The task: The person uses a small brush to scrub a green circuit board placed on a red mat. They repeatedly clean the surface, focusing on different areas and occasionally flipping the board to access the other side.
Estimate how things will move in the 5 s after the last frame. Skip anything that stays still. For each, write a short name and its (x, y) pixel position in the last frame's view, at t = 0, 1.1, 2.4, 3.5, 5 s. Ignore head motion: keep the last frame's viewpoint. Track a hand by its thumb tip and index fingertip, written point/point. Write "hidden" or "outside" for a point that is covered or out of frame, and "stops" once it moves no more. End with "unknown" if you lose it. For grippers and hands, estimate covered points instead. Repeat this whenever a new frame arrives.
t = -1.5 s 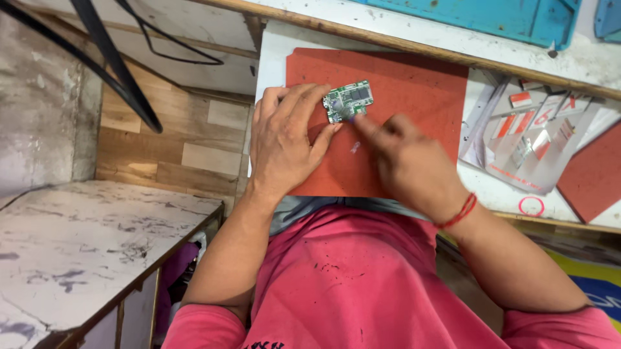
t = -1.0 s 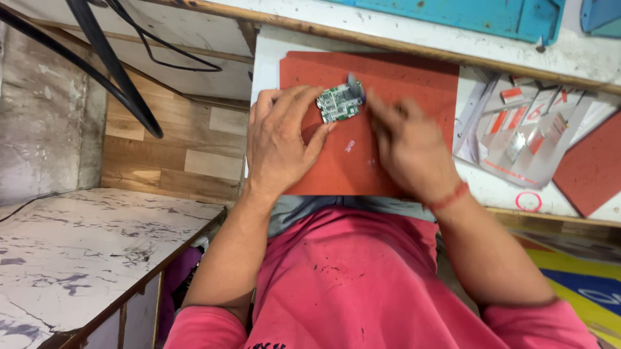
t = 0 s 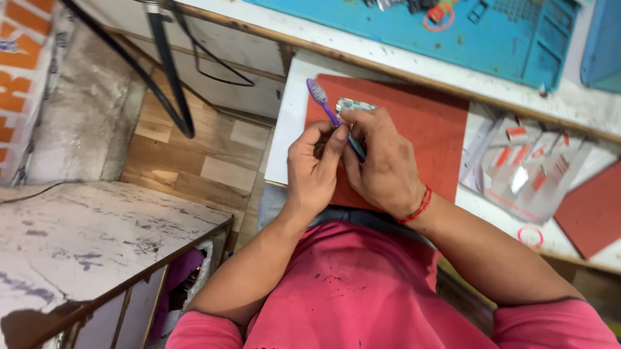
small green circuit board: (354, 108) (349, 115) (351, 121) (353, 121) (355, 124)
purple toothbrush: (338, 124) (325, 132) (337, 156) (336, 147) (315, 132)
left hand: (343, 131)/(347, 131) (308, 157)/(319, 126) (321, 183)/(333, 152) (317, 176)/(329, 145) (303, 173)/(315, 141)
right hand: (343, 143)/(345, 111) (360, 134)/(363, 104) (371, 131)/(371, 107) (375, 131)/(374, 109) (368, 142)/(371, 111)

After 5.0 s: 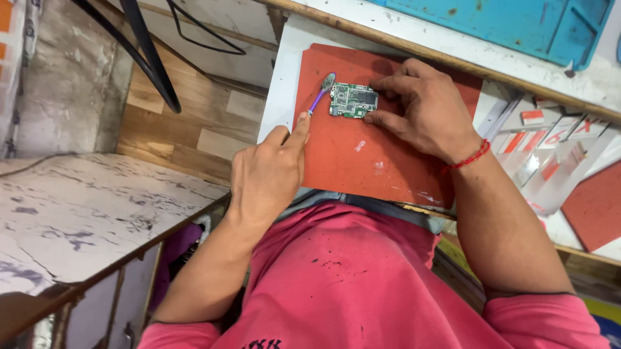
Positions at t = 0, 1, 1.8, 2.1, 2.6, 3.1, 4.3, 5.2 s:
purple toothbrush: (310, 112) (323, 127) (323, 122) (335, 145) (313, 102) (339, 132) (326, 117) (319, 134)
left hand: (298, 157)/(310, 122) (303, 160)/(314, 128) (306, 165)/(323, 134) (303, 166)/(323, 135) (304, 141)/(309, 109) (316, 155)/(329, 123) (307, 152)/(319, 120) (301, 161)/(311, 130)
right hand: (368, 120)/(371, 86) (363, 127)/(362, 85) (370, 119)/(368, 85) (370, 122)/(370, 87) (354, 120)/(370, 90) (363, 113)/(379, 79) (375, 105)/(374, 82) (361, 123)/(354, 87)

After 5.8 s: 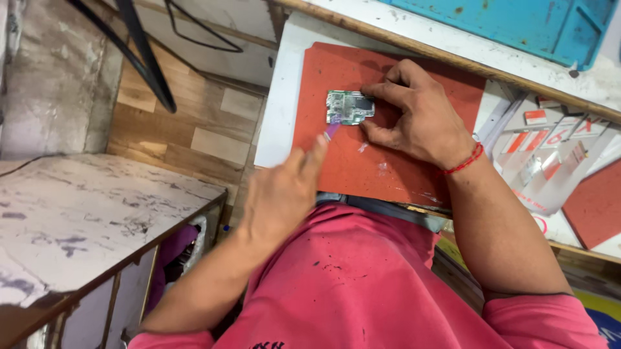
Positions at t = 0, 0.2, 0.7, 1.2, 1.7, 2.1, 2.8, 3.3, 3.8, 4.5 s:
purple toothbrush: (326, 137) (313, 127) (318, 132) (331, 147) (331, 146) (317, 138) (324, 142) (367, 141) (365, 133) (374, 128)
left hand: (309, 171)/(324, 142) (302, 166)/(316, 136) (303, 168)/(318, 139) (308, 174)/(324, 145) (309, 170)/(319, 140) (301, 176)/(315, 147) (306, 178)/(322, 145) (359, 162)/(363, 156) (353, 131)/(335, 92) (345, 133)/(329, 102)
right hand: (368, 126)/(367, 89) (368, 128)/(366, 91) (378, 117)/(373, 92) (380, 118)/(375, 91) (376, 115)/(371, 91) (379, 114)/(373, 89) (377, 114)/(371, 89) (365, 151)/(354, 143) (389, 157)/(369, 122) (398, 157)/(375, 117)

